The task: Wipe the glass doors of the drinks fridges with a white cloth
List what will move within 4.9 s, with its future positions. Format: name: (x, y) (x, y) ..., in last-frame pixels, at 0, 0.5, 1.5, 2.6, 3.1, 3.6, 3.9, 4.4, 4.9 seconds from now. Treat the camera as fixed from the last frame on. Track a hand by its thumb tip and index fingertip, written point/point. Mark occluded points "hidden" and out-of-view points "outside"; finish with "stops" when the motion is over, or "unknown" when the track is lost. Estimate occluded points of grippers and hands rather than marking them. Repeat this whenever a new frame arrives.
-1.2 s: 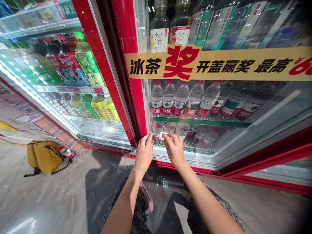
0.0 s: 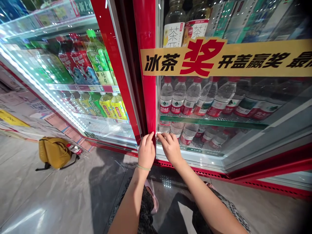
small white cloth: (157, 135) (159, 134) (159, 139) (167, 144) (179, 140) (182, 143) (187, 143) (201, 143) (197, 146)
left hand: (151, 142)/(154, 132) (149, 143)/(153, 133) (152, 145)/(156, 136) (155, 146)/(161, 138) (162, 147)/(168, 140) (168, 148)/(174, 141) (171, 147)/(178, 141) (178, 148)/(186, 142) (183, 149)/(191, 143)
right hand: (162, 140)/(156, 132) (162, 141)/(157, 133) (163, 146)/(158, 139) (172, 147)/(167, 140) (181, 145)/(176, 139) (184, 147)/(181, 142) (189, 147)/(185, 142) (203, 147)/(198, 141) (200, 150)/(196, 145)

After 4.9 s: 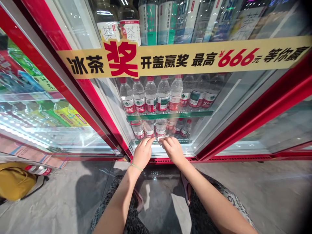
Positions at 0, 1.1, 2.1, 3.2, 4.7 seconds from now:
small white cloth: (161, 139) (177, 137) (188, 137) (196, 138) (198, 138)
left hand: (149, 145)/(156, 138) (159, 146)/(166, 137) (168, 145)/(175, 137) (181, 147)/(190, 139) (176, 145)/(183, 137)
right hand: (164, 143)/(160, 139) (178, 140)/(174, 137) (190, 140)/(185, 137) (200, 141)/(195, 137) (199, 142)/(198, 139)

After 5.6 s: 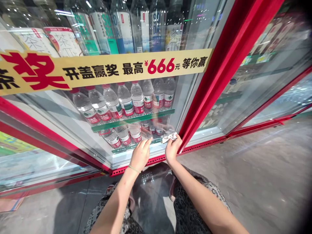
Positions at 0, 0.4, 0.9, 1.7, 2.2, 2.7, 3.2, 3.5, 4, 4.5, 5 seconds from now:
small white cloth: (173, 136) (173, 137) (176, 132) (168, 134) (174, 132) (172, 132) (169, 134) (178, 132) (170, 134) (174, 133) (161, 136)
left hand: (148, 147)/(154, 138) (152, 146)/(158, 136) (155, 145)/(161, 136) (154, 145)/(160, 136) (153, 145)/(159, 136) (154, 145)/(160, 135) (153, 145)/(159, 136) (153, 145)/(158, 136) (154, 145)/(158, 136) (152, 145)/(157, 136) (150, 146)/(155, 137)
right hand: (173, 139)/(176, 132) (175, 139)/(174, 134) (172, 138)/(173, 132) (169, 137)/(166, 133) (170, 138)/(169, 133) (174, 137)/(169, 133) (167, 139)/(166, 134) (175, 135)/(175, 129) (173, 138)/(170, 133) (173, 137)/(171, 132) (164, 139)/(160, 135)

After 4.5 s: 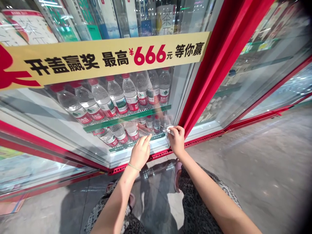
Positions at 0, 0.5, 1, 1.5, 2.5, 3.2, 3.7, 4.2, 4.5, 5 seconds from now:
small white cloth: (170, 130) (156, 135) (156, 134) (149, 136) (138, 137) (131, 145) (127, 141) (120, 146) (119, 146) (118, 145)
left hand: (147, 144)/(152, 134) (145, 145)/(150, 136) (140, 146)/(145, 136) (132, 148)/(137, 139) (123, 151)/(129, 141) (116, 153)/(122, 143) (112, 154)/(118, 144) (109, 154)/(115, 144) (107, 156)/(113, 145) (102, 157)/(107, 147)
right hand: (169, 134)/(167, 129) (160, 137)/(156, 133) (156, 137)/(152, 134) (151, 139)/(147, 137) (140, 142)/(135, 140) (134, 145)/(130, 145) (128, 147)/(124, 144) (123, 149)/(118, 147) (123, 150)/(117, 148) (118, 150)/(114, 148)

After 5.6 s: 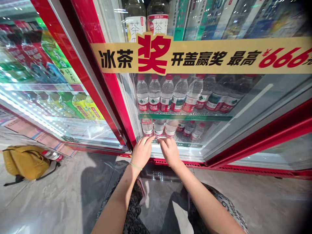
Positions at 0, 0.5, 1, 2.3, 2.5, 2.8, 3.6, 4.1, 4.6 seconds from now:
small white cloth: (161, 139) (159, 139) (148, 141) (138, 140) (139, 138) (139, 139) (142, 141) (141, 145) (146, 143)
left hand: (149, 143)/(155, 136) (146, 145)/(151, 136) (142, 144)/(146, 136) (129, 143)/(134, 136) (128, 143)/(133, 136) (127, 143)/(131, 136) (132, 146)/(134, 143) (135, 146)/(137, 146) (139, 144)/(140, 145)
right hand: (160, 144)/(158, 141) (159, 143)/(155, 140) (151, 143)/(148, 142) (140, 142)/(139, 140) (140, 142)/(138, 139) (140, 143)/(137, 141) (144, 147)/(141, 142) (145, 148)/(141, 144) (149, 148)/(145, 144)

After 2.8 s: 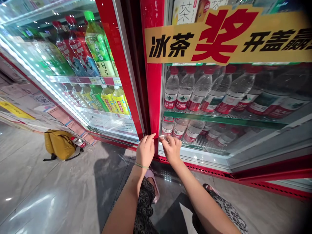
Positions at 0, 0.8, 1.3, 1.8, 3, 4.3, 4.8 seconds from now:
small white cloth: (162, 138) (164, 140) (163, 144) (168, 143) (179, 144) (191, 147) (200, 148)
left hand: (152, 141)/(156, 134) (154, 144)/(157, 141) (158, 144)/(158, 144) (161, 143)/(162, 144) (171, 143)/(170, 146) (182, 148)/(183, 145) (189, 149)/(191, 147)
right hand: (163, 142)/(160, 140) (166, 146)/(163, 141) (167, 148)/(163, 143) (172, 148)/(167, 143) (183, 149)/(178, 145) (193, 151)/(189, 148) (203, 152)/(198, 149)

